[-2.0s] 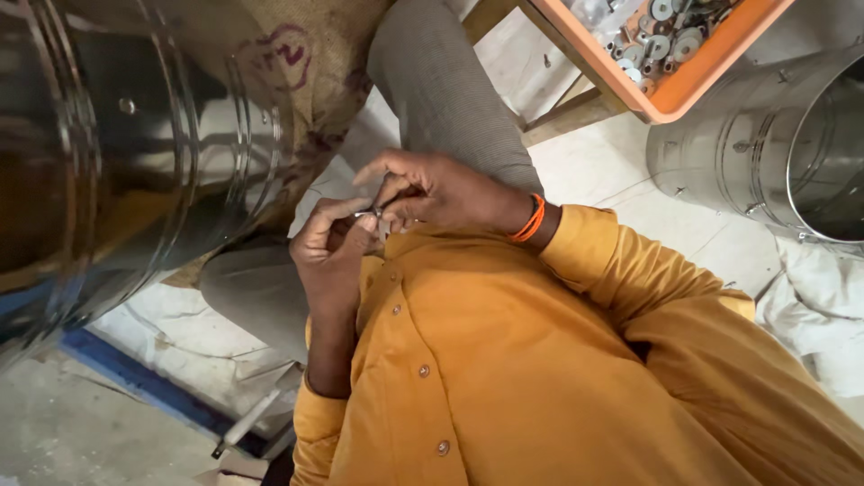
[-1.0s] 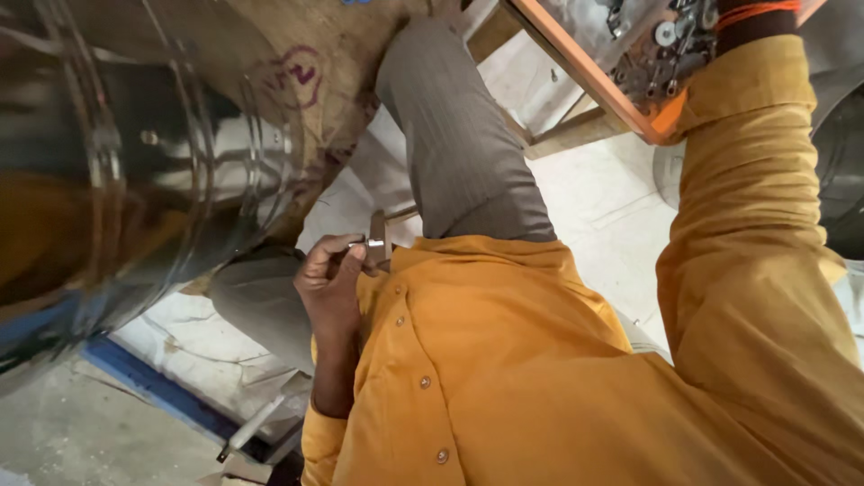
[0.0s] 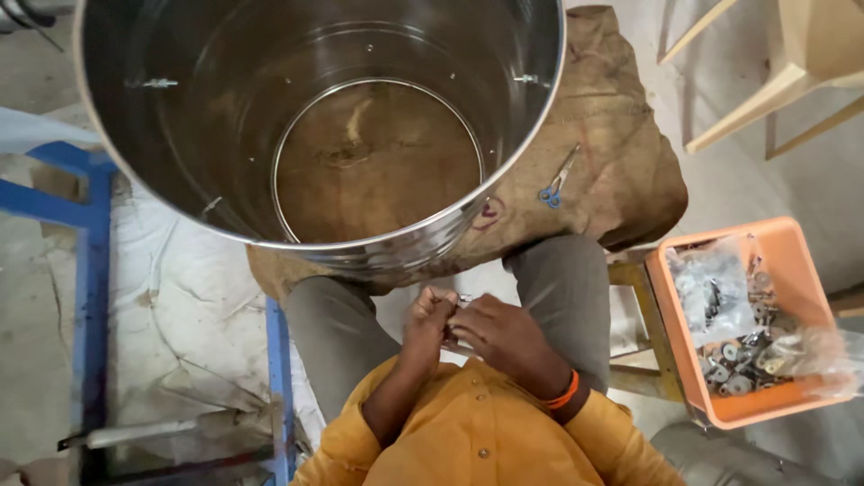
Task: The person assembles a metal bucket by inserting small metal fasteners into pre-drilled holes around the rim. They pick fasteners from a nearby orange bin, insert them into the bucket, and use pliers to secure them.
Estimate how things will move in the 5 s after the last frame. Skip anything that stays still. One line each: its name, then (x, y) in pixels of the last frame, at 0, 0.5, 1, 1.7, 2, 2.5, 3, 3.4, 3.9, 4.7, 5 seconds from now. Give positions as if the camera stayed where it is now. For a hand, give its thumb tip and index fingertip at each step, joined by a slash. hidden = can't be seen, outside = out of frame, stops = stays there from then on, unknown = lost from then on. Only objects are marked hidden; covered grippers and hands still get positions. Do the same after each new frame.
large steel bucket: (331, 121) (331, 121) (331, 121) (331, 121) (331, 121) (331, 121) (331, 121) (317, 166) (307, 105) stops
metal eye bolt with washer: (462, 300) (473, 304) (488, 291) (499, 194) (495, 190) (493, 186) (488, 181) (487, 131) (489, 146) (500, 153) (505, 158)
left hand: (450, 295)/(453, 301) (461, 303)/(462, 306) (482, 295)/(483, 295) (426, 329)/(431, 315) (424, 316)/(431, 307) (433, 325)/(439, 315) (200, 240)/(197, 238) (312, 187)/(291, 198) (446, 109)/(453, 96) (486, 130)/(487, 128) (486, 130)/(492, 126)
right hand: (459, 341)/(455, 327) (485, 305)/(482, 294) (502, 298)/(494, 291) (512, 205)/(517, 204) (499, 199)/(516, 203) (492, 197)/(514, 201) (489, 185)/(504, 187) (494, 141)/(509, 132) (501, 151)/(503, 139) (506, 157)/(505, 149) (501, 166)/(504, 152)

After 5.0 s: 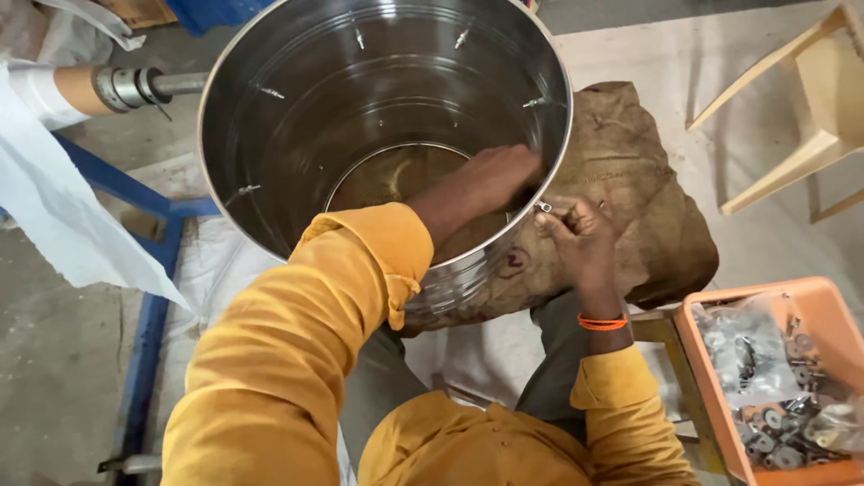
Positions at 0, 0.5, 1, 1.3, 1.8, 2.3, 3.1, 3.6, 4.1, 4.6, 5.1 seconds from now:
right hand: (539, 213)/(542, 202) (542, 210)/(546, 202) (542, 217)/(550, 203) (545, 208)/(544, 204) (545, 210)/(547, 196) (546, 207)/(548, 208) (544, 209)/(542, 208) (540, 206)/(538, 231) stops

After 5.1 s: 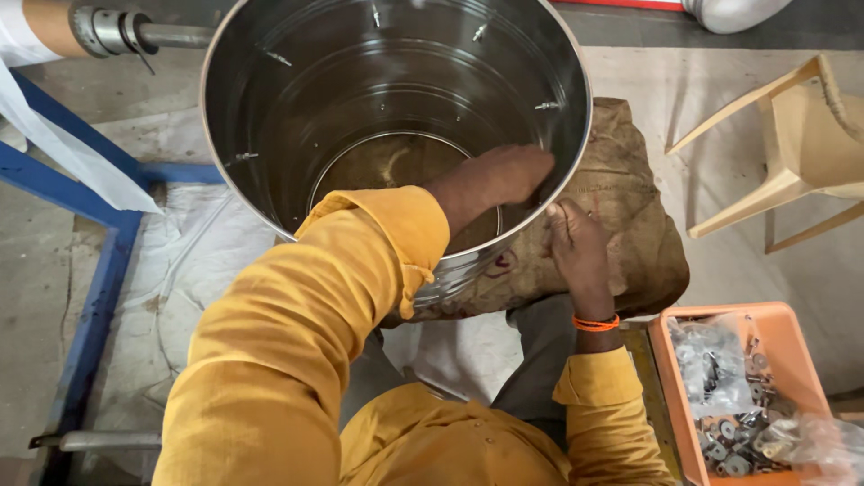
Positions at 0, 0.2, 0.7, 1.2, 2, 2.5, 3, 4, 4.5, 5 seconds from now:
right hand: (550, 206)/(546, 223) (551, 209)/(548, 221) (554, 208)/(548, 217) (553, 209)/(545, 214) (552, 208)/(547, 222) (553, 207)/(548, 231) (554, 218)/(565, 209) (551, 207)/(562, 227) (555, 199)/(550, 224) (546, 218)/(561, 206)

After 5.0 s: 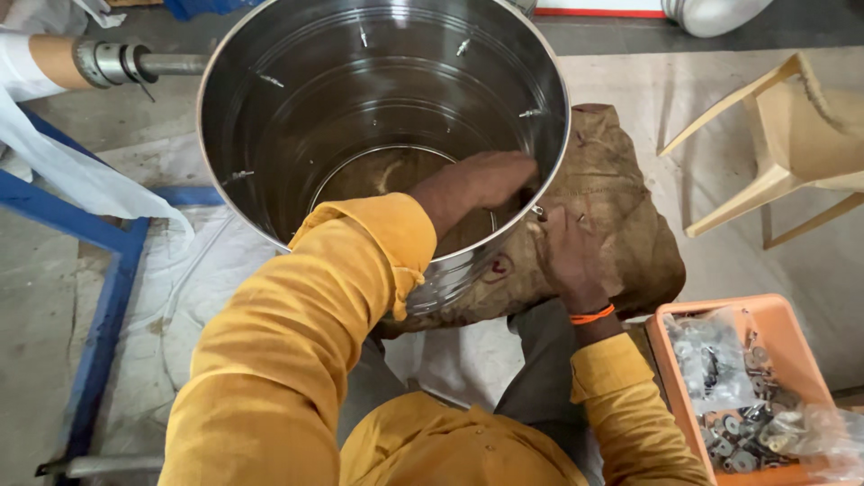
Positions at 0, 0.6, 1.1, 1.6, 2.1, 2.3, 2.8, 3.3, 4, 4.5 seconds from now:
large steel bucket: (383, 142) (383, 142) (383, 142) (374, 162) (356, 189) (349, 186) (406, 209) (431, 216) (466, 229) (420, 233)
metal eye bolt with washer: (537, 211) (535, 217) (536, 212) (556, 205) (556, 205) (556, 205) hidden hidden hidden hidden
left hand: (517, 197)/(528, 188) (518, 197)/(529, 189) (518, 195)/(528, 186) (527, 152)/(524, 142) (359, 274)/(338, 243) (371, 276)/(318, 266) (390, 277)/(361, 271) (398, 278)/(372, 260) (436, 321)/(415, 293) (464, 321)/(457, 303)
right hand: (530, 224)/(544, 212) (539, 219)/(545, 212) (538, 218)/(545, 209) (503, 378)/(509, 375) (487, 399)/(496, 396) (492, 403)/(503, 398) (515, 397)/(512, 388) (682, 382)/(678, 374) (692, 398)/(698, 398) (682, 394)/(692, 393)

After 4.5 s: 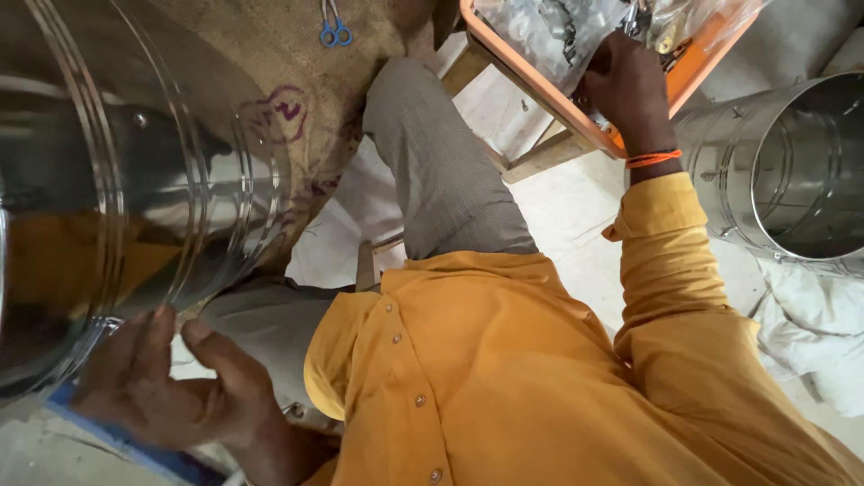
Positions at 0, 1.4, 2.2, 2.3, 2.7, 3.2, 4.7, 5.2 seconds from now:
metal eye bolt: hidden hidden hidden hidden (375, 208) (344, 233) (350, 251) (345, 251)
left hand: (188, 325)/(162, 314) (254, 281)/(250, 271) (340, 256)/(347, 253) (338, 253)/(346, 252) (331, 251)/(332, 248) (331, 248)/(333, 253) (341, 261)/(330, 255) (335, 260)/(327, 255)
right hand: (588, 73)/(598, 61) (622, 56)/(619, 46) (350, 238)/(354, 235) (354, 220)/(343, 211) (378, 220)/(360, 209) (352, 239)/(341, 227) (381, 220)/(368, 206) (631, 79)/(638, 68)

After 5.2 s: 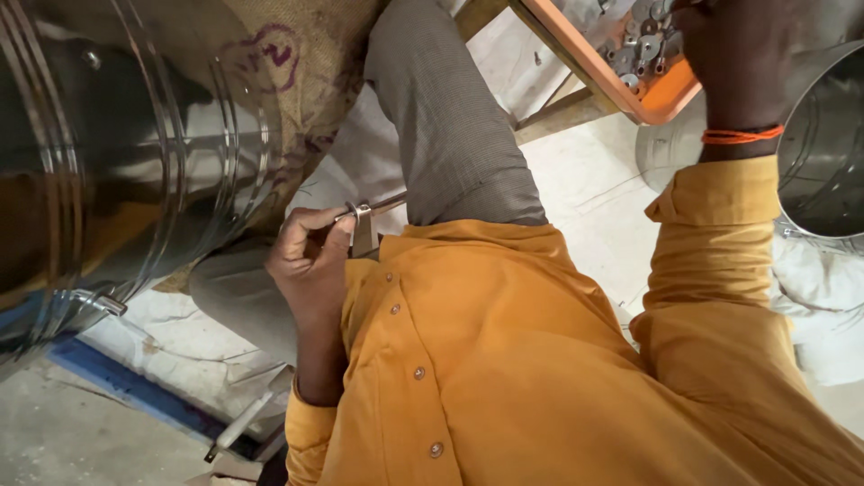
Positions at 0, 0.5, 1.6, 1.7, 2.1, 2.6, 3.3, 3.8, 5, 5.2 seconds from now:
metal eye bolt: (359, 211) (355, 212) (346, 218) (347, 216) (368, 226) (355, 234) (339, 241) (348, 230) (346, 216) (345, 214)
flat metal washer: (352, 212) (347, 214) (338, 219) (337, 218) (364, 229) (349, 237) (331, 242) (340, 232) (338, 219) (338, 217)
left hand: (349, 221)/(341, 215) (344, 222)/(335, 214) (337, 227)/(330, 218) (337, 227)/(329, 219) (357, 236)/(355, 229) (346, 242)/(346, 235) (327, 246)/(323, 244) (338, 239)/(333, 234) (331, 225)/(333, 227) (331, 222)/(333, 223)
right hand: (693, 17)/(703, 4) (677, 24)/(683, 12) unknown

